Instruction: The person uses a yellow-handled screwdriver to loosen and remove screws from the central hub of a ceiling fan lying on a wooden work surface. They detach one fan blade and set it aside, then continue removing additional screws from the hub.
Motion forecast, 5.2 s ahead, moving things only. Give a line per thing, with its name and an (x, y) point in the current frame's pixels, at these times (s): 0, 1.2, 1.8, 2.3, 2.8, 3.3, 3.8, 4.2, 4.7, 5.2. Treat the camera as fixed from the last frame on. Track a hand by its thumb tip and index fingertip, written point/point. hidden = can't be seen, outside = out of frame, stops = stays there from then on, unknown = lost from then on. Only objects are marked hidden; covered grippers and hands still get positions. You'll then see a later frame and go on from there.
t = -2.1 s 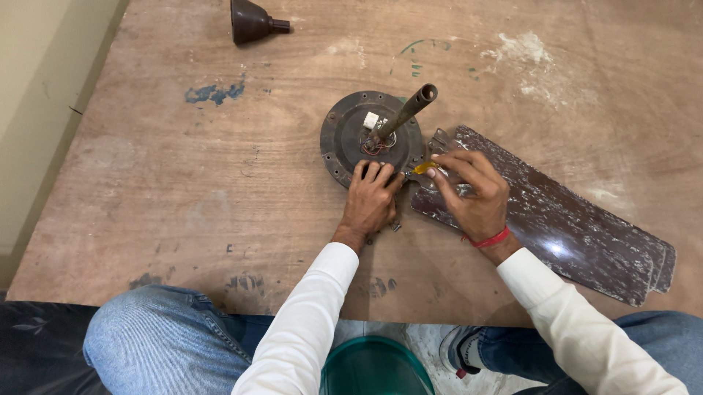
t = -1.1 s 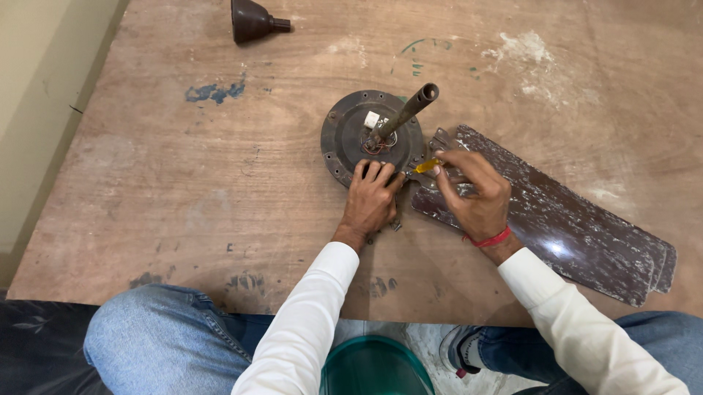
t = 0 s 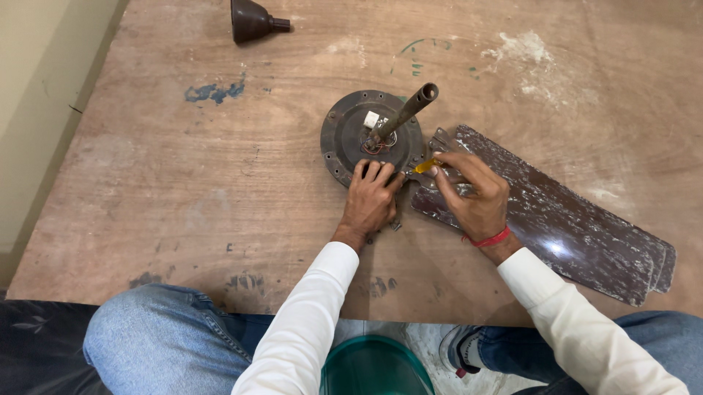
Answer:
yellow-handled screwdriver: (424, 166) (425, 166) (426, 165) (448, 168) (430, 208) (423, 228) hidden hidden hidden (411, 217)
worn brown fan blade: (533, 228) (533, 228) (533, 228) (533, 228) (533, 228) (538, 209) stops
left hand: (393, 190)/(401, 173) (392, 191)/(401, 172) (392, 190)/(402, 171) (392, 188)/(402, 171) (396, 192)/(401, 171) (407, 178)/(404, 160) stops
right hand: (435, 170)/(436, 153) (434, 168)/(437, 154) (438, 169)/(437, 152) (448, 163)/(442, 154) (418, 210)/(414, 200) (413, 230)/(414, 207) (433, 219)/(428, 197) (429, 218)/(429, 198) (417, 216)/(410, 179) (404, 218)/(398, 211)

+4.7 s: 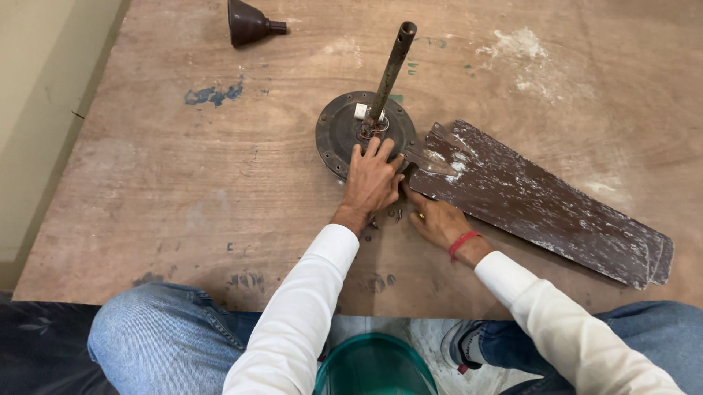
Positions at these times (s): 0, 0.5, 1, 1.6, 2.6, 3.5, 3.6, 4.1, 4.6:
yellow-handled screwdriver: hidden (406, 217) (412, 217) (419, 217) (452, 192) (436, 146) (434, 144) (431, 143) (428, 144)
left hand: (401, 178)/(399, 157) (399, 178)/(399, 157) (399, 178)/(399, 156) (399, 177)/(397, 157) (389, 184)/(402, 158) (392, 191)/(401, 164) stops
right hand: (412, 216)/(405, 180) (399, 218)/(394, 211) (402, 217)/(398, 206) (408, 216)/(404, 196) (433, 214)/(439, 175) (445, 149)/(449, 130) (444, 146)/(449, 128) (438, 147)/(443, 126) (435, 148)/(432, 129)

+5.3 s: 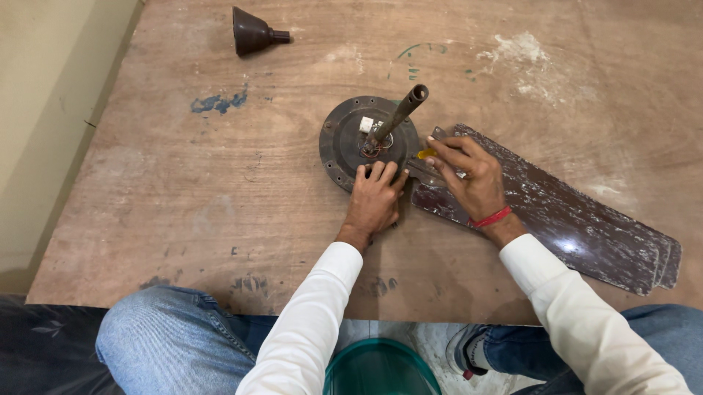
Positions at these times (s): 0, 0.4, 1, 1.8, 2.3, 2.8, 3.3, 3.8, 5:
right hand: (430, 161)/(429, 139) (435, 158)/(434, 143) (442, 164)/(424, 142) (445, 161)/(440, 144) stops

